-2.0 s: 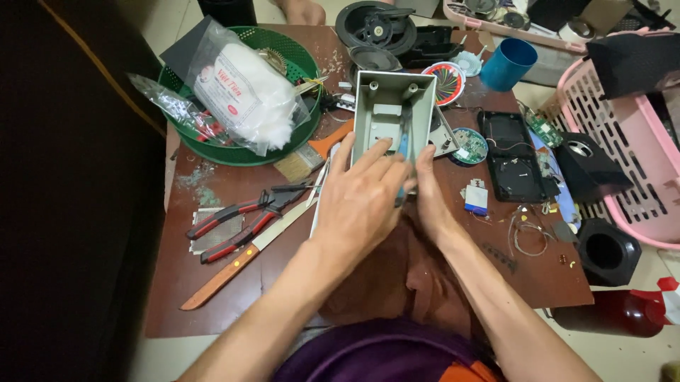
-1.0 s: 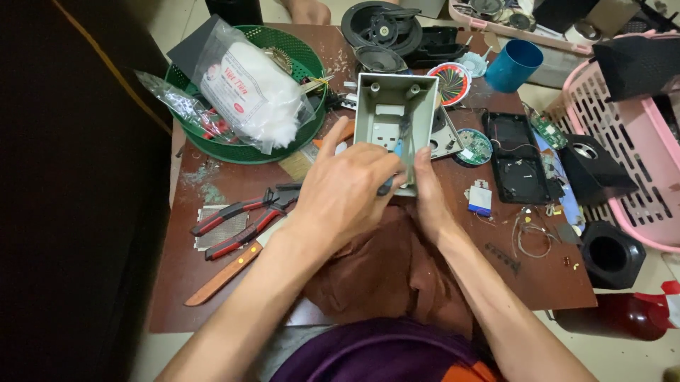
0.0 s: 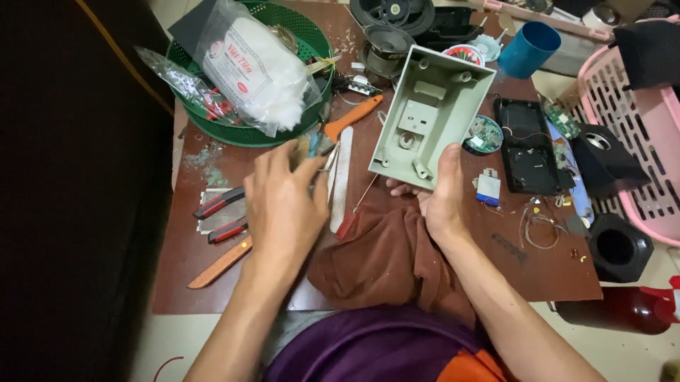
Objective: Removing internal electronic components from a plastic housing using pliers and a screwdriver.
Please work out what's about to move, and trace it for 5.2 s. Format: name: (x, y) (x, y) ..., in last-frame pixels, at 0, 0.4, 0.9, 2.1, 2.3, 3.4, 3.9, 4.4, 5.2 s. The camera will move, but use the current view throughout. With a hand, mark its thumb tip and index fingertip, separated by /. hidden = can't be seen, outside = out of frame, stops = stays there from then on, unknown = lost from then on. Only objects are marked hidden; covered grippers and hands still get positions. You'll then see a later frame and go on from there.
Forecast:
grey plastic housing: (431, 118) (434, 116) (404, 111) (405, 105) stops
blue toothbrush: (314, 145) (314, 175) stops
metal tweezers: (334, 175) (334, 175) (343, 168) hidden hidden hidden hidden hidden (268, 153)
plastic bag of cotton wool: (255, 71) (255, 71) (255, 71) (253, 67) (256, 70) (283, 76) (271, 56) (284, 69) (263, 71)
left hand: (323, 178)/(323, 164) (336, 204)/(320, 197) (337, 187)/(330, 187) (285, 112)/(294, 146) (276, 95)/(295, 134) (293, 79)/(310, 111) (317, 83)/(319, 119) (304, 88)/(300, 112) (260, 69)/(288, 74)
right hand: (461, 144)/(414, 142) (465, 143)/(414, 140) (426, 148)/(423, 136) (291, 120)/(297, 126) (287, 127)/(296, 141) (328, 134)/(326, 160) (339, 99)/(319, 145) (322, 120)/(319, 152) (337, 167)/(329, 145)

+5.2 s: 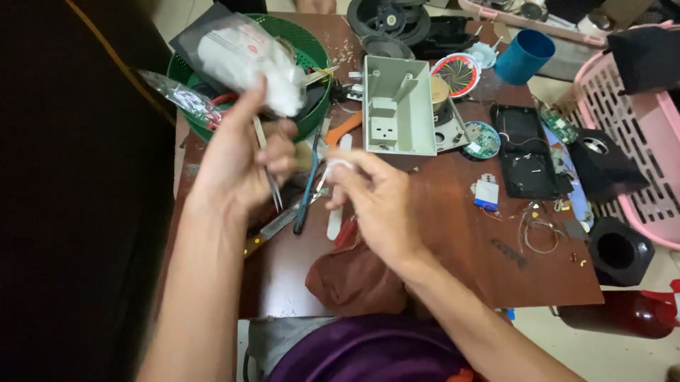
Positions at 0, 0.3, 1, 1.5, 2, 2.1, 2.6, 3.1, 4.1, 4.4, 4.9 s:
metal tweezers: (267, 161) (326, 209) (411, 187) (410, 186) (415, 178) (416, 177) (409, 177) (404, 170) (436, 194) stops
small cotton ball: (338, 168) (410, 203) (479, 188) (485, 185) (466, 179) (463, 178) (455, 171) (463, 170) (473, 183) (471, 182) (463, 186)
left hand: (257, 80)/(286, 84) (299, 142)/(343, 168) (412, 179)/(416, 185) (417, 182)/(419, 179) (421, 181)/(421, 167) (418, 179)/(418, 167) (405, 178)/(407, 167) (402, 172)/(402, 158) (416, 206)/(430, 195) (431, 202)/(435, 192) (432, 204)/(430, 195)
right hand: (335, 173)/(326, 152) (421, 177)/(407, 199) (487, 177)/(475, 175) (501, 167)/(477, 198) (479, 170)/(470, 177) (473, 172)/(463, 166) (462, 176)/(458, 162) (469, 171)/(464, 166) (478, 181)/(475, 183) (475, 183)/(471, 182) (466, 184)/(460, 181)

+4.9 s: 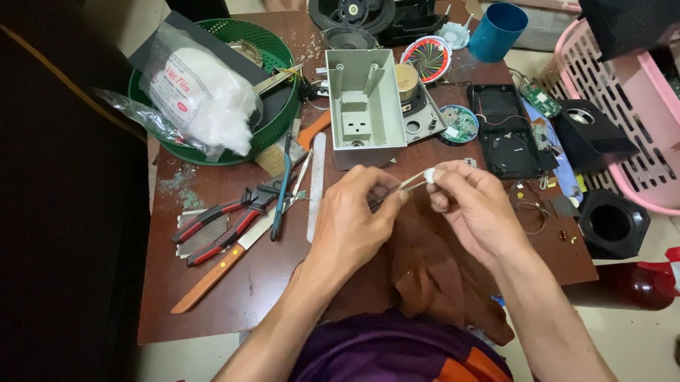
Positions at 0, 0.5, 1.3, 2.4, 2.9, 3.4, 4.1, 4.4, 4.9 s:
metal tweezers: (402, 188) (418, 178) (463, 172) (643, 212) (637, 228) (631, 223) hidden hidden hidden
small cotton ball: (430, 175) (442, 168) (487, 164) (668, 210) (661, 226) (651, 220) (642, 216) (632, 217) (634, 215)
red spray bottle with white trigger head: (623, 285) (623, 285) (623, 285) (623, 285) (653, 272) (640, 264) (635, 257) (637, 258) (631, 256)
left hand: (399, 198)/(397, 189) (417, 183)/(410, 184) (462, 183)/(458, 172) (630, 213)/(612, 217) (617, 240)/(611, 236) (609, 228)/(604, 226) (604, 227)/(600, 221) (596, 227)/(594, 222) (596, 227)/(595, 221)
right hand: (434, 173)/(429, 170) (448, 167)/(439, 163) (494, 163)/(485, 167) outside (651, 245)/outside (639, 249)/outside (632, 251)/(673, 271) (632, 252)/(671, 271) (628, 254)/(669, 266)

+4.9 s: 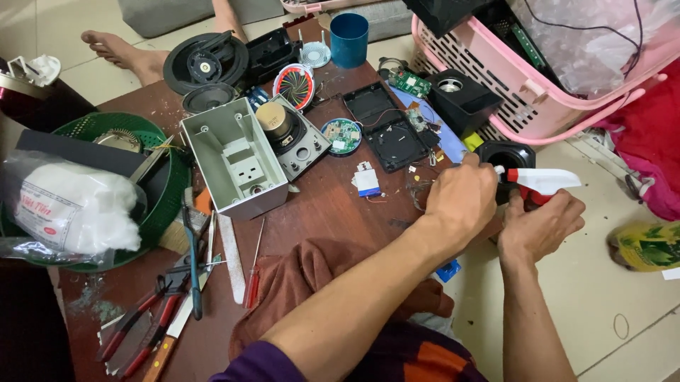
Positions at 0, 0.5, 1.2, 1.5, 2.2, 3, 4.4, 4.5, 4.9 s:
metal tweezers: hidden hidden hidden hidden hidden hidden (264, 198) (246, 201) (244, 206)
small cotton ball: (499, 170) (495, 172) (495, 173) (496, 174) (494, 172) (492, 173) (272, 173) (258, 173) (257, 185)
red spray bottle with white trigger head: (528, 194) (528, 194) (531, 195) (532, 195) (524, 194) (528, 194) (405, 362) stops
left hand: (477, 190)/(477, 184) (473, 193)/(476, 188) (474, 194)/(474, 188) (474, 194)/(474, 188) (473, 191)/(473, 185) (475, 190)/(473, 185) (259, 215)/(263, 204) (247, 216)/(253, 206) (243, 218)/(247, 211)
right hand: (519, 197)/(549, 196) (518, 195)/(550, 195) (512, 189)/(550, 199) (513, 189)/(551, 198) (516, 197)/(547, 199) (515, 195)/(559, 198) (339, 229)/(359, 186) (295, 241)/(334, 178) (257, 207)/(309, 168)

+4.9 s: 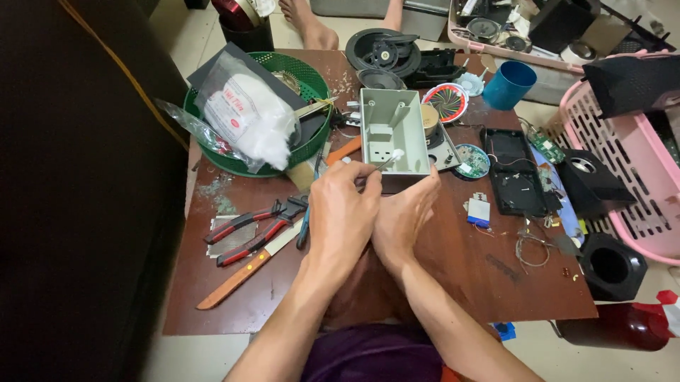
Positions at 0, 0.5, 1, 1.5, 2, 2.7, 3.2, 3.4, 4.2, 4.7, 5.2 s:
grey plastic housing: (394, 136) (366, 165) (370, 161) (372, 162) (375, 161) (374, 161) (373, 162) (373, 163) (371, 161) (367, 161) (364, 163)
metal tweezers: (377, 169) (380, 166) (382, 164) (371, 155) (359, 146) hidden hidden hidden hidden hidden (362, 152)
small cotton ball: (397, 155) hidden hidden hidden (372, 150) hidden hidden hidden hidden hidden hidden
left hand: (375, 178)/(376, 174) (364, 157)/(362, 163) (379, 163)/(372, 165) (365, 146)/(360, 149) (357, 148)/(357, 146) (360, 149)/(357, 147) (357, 139)/(348, 142) (358, 140)/(353, 143) (352, 136)/(346, 139) (351, 143)/(347, 148) (358, 153)/(358, 154)
right hand: (368, 177)/(429, 160) (363, 222)/(409, 154) (367, 220)/(415, 155) (364, 222)/(416, 152) (364, 218)/(419, 151) (364, 221)/(416, 155) (365, 221)/(412, 156) (364, 222)/(412, 156) stops

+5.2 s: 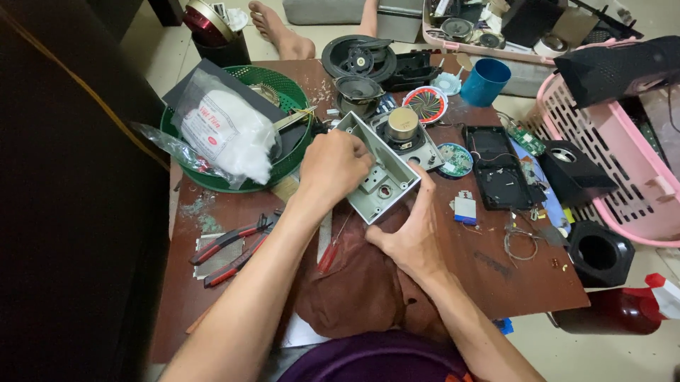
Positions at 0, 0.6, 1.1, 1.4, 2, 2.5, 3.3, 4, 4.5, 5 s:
metal tweezers: (367, 158) (373, 169) hidden hidden hidden (368, 173) (350, 155) (332, 138) (345, 133) (342, 133)
small cotton ball: hidden (388, 174) hidden hidden hidden hidden hidden (351, 128) hidden hidden
left hand: (363, 160)/(363, 161) (365, 165)/(366, 171) (379, 170)/(371, 174) (379, 180)/(376, 183) (384, 183)/(380, 186) (386, 181)/(386, 177) (357, 161)/(356, 157) (342, 137)/(339, 137) (352, 134)/(350, 135) (353, 127)/(349, 130)

